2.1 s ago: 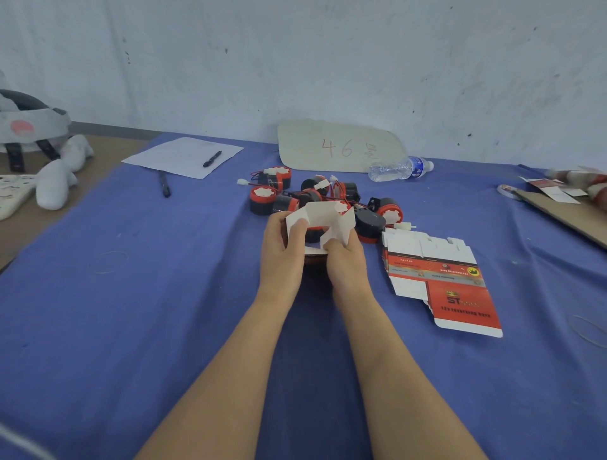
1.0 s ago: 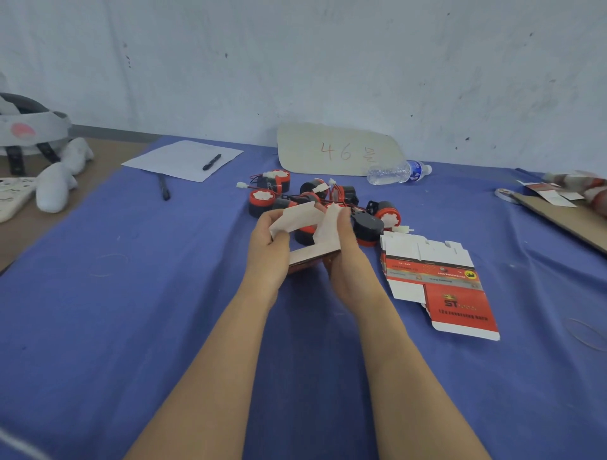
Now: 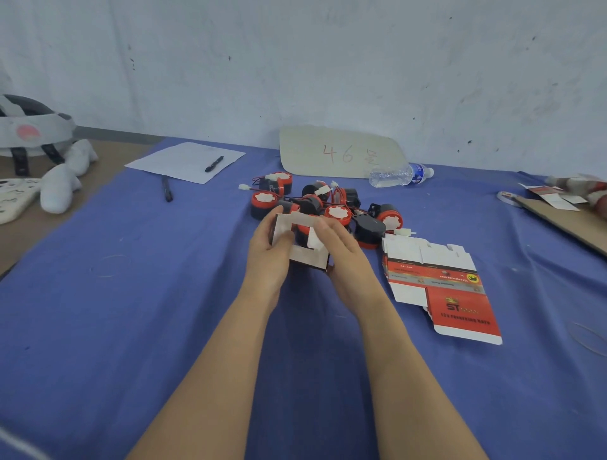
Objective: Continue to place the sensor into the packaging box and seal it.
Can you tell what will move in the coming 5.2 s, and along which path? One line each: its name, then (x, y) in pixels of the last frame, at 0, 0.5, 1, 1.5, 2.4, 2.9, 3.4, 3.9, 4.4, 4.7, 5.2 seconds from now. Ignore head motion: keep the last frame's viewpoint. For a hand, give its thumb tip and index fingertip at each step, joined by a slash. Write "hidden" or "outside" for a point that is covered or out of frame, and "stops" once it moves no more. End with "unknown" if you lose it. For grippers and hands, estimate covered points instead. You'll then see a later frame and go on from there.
red and white packaging box: (303, 241) (315, 237) (310, 242) (328, 246) (313, 247) (309, 248) (303, 244) (293, 228) (314, 238) (303, 252) (264, 222)
left hand: (289, 227)/(291, 205) (295, 215)/(315, 205) (285, 209)/(299, 210) (307, 216)/(318, 217) (304, 210)/(316, 213) (281, 206)/(307, 212) (262, 199)/(301, 205) (245, 200)/(289, 196) (309, 224)/(296, 232) (257, 247)/(248, 233) (238, 218)/(241, 216)
right hand: (310, 222)/(296, 218) (313, 233)/(321, 218) (326, 224)/(332, 199) (366, 212)/(348, 228) (354, 215)/(334, 216) (343, 232)/(344, 224) (345, 223)/(337, 224) (352, 217)/(319, 236) (354, 232)/(349, 225) (333, 235)/(328, 267) (318, 219)/(305, 229)

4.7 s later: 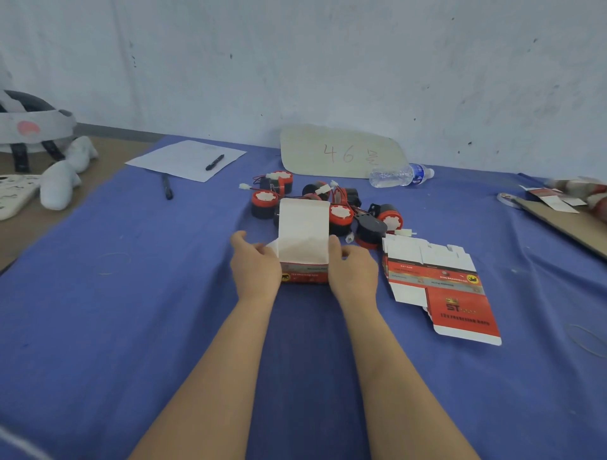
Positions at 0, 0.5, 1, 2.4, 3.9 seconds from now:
red and white packaging box: (303, 251) (265, 221) (240, 223) (301, 255) (318, 259)
red and black round wired sensor: hidden hidden (301, 230) (306, 232) (307, 256)
left hand: (257, 245)/(249, 232) (240, 216)/(242, 214) (210, 220)/(209, 229) (276, 228)/(293, 247) (312, 248)/(298, 246)
right hand: (334, 235)/(329, 266) (319, 218)/(306, 229) (297, 236)/(309, 221) (300, 224)/(312, 209) (378, 238)/(371, 225)

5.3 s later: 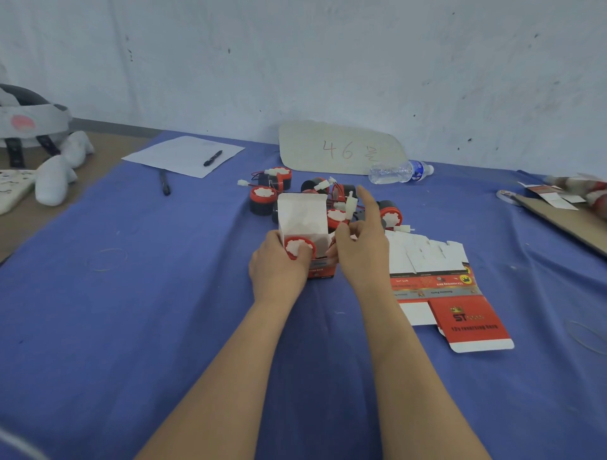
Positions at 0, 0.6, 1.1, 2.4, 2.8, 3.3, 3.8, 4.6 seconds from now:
left hand: (302, 242)/(287, 236) (310, 243)/(289, 237) (308, 242)/(288, 237) (323, 243)/(292, 242) (322, 240)/(290, 244) (320, 243)/(293, 245) (311, 242)/(293, 237) (310, 241)/(289, 220)
right hand: (343, 225)/(354, 188) (332, 228)/(328, 224) (340, 215)/(334, 219) (330, 232)/(335, 236) (323, 231)/(323, 234) (322, 235)/(331, 240) (319, 232)/(348, 226) (322, 242)/(350, 236)

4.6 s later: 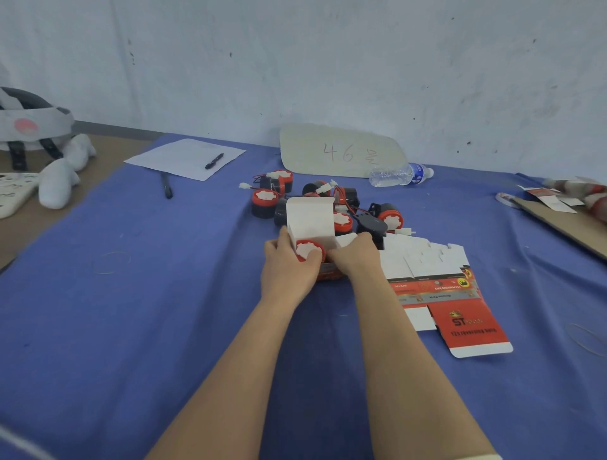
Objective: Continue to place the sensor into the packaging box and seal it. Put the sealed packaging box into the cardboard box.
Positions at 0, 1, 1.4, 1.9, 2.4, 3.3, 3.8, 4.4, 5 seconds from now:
red and white packaging box: (317, 248) (325, 256) (322, 255) (321, 252) (315, 252) outside hidden hidden hidden
red and white packaging box: (442, 295) (442, 295) (442, 295) (442, 295) (442, 295) (442, 295) (442, 295) (438, 285) (330, 205)
left hand: (312, 244)/(291, 223) (296, 245)/(314, 241) (318, 247)/(315, 231) (307, 241)/(311, 231) (298, 242)/(289, 227) outside outside (405, 266)/(373, 258) (302, 184)/(294, 196)
right hand: (324, 246)/(351, 239) (336, 246)/(341, 232) (328, 251)/(332, 228) (332, 240)/(331, 228) (335, 244)/(333, 243) outside unknown

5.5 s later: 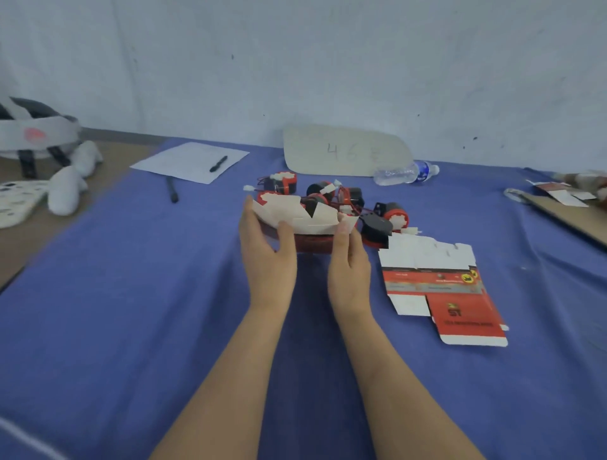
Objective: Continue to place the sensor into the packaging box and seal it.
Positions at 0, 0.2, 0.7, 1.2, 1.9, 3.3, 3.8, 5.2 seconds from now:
red and white packaging box: (303, 224) (317, 225) (310, 236) (319, 237) (315, 246) (331, 252) (293, 237) (309, 241)
left hand: (279, 221)/(250, 193) (289, 217)/(297, 198) (274, 211)/(302, 205) (293, 220)/(299, 205) (297, 243)/(302, 214) (316, 237)/(324, 230) (255, 214)/(289, 224) (279, 213)/(294, 213)
right hand: (343, 223)/(332, 216) (337, 226)/(340, 209) (333, 228)/(325, 214) (344, 213)/(324, 206) (324, 240)/(318, 224) (362, 221)/(350, 233) (308, 233)/(308, 252) (341, 222)/(328, 238)

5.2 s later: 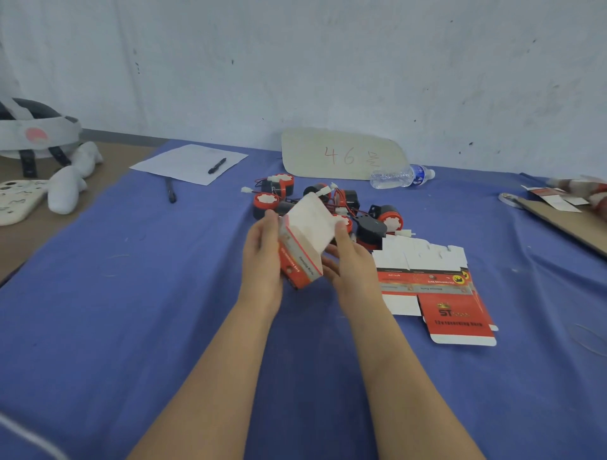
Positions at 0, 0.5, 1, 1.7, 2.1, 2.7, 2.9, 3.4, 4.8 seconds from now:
red and white packaging box: (303, 242) (305, 233) (300, 256) (304, 292) (304, 292) (304, 292) (304, 292) (304, 292) (305, 263)
red and black round wired sensor: (280, 184) (280, 184) (280, 184) (280, 184) (282, 194) (262, 213) (257, 251) (233, 164) (307, 245)
red and black round wired sensor: (266, 205) (266, 205) (266, 205) (266, 205) (266, 205) (267, 249) (284, 268) (261, 268) (261, 268)
red and black round wired sensor: (317, 193) (317, 193) (317, 193) (317, 193) (317, 193) (293, 191) (283, 190) hidden (273, 210)
left hand: (274, 213)/(288, 213) (311, 237)/(282, 221) (252, 242)/(263, 254) (264, 152)/(257, 152) (273, 185)/(272, 187) (264, 208)/(247, 217) (263, 231)/(251, 246) (185, 195)/(184, 194) (272, 243)/(275, 239)
right hand: (334, 222)/(322, 238) (333, 243)/(331, 229) (327, 246)/(325, 261) (302, 134)/(303, 128) (273, 168)/(276, 169) (258, 197)/(262, 203) (247, 220)/(248, 231) (224, 162)/(258, 131) (294, 256)/(312, 222)

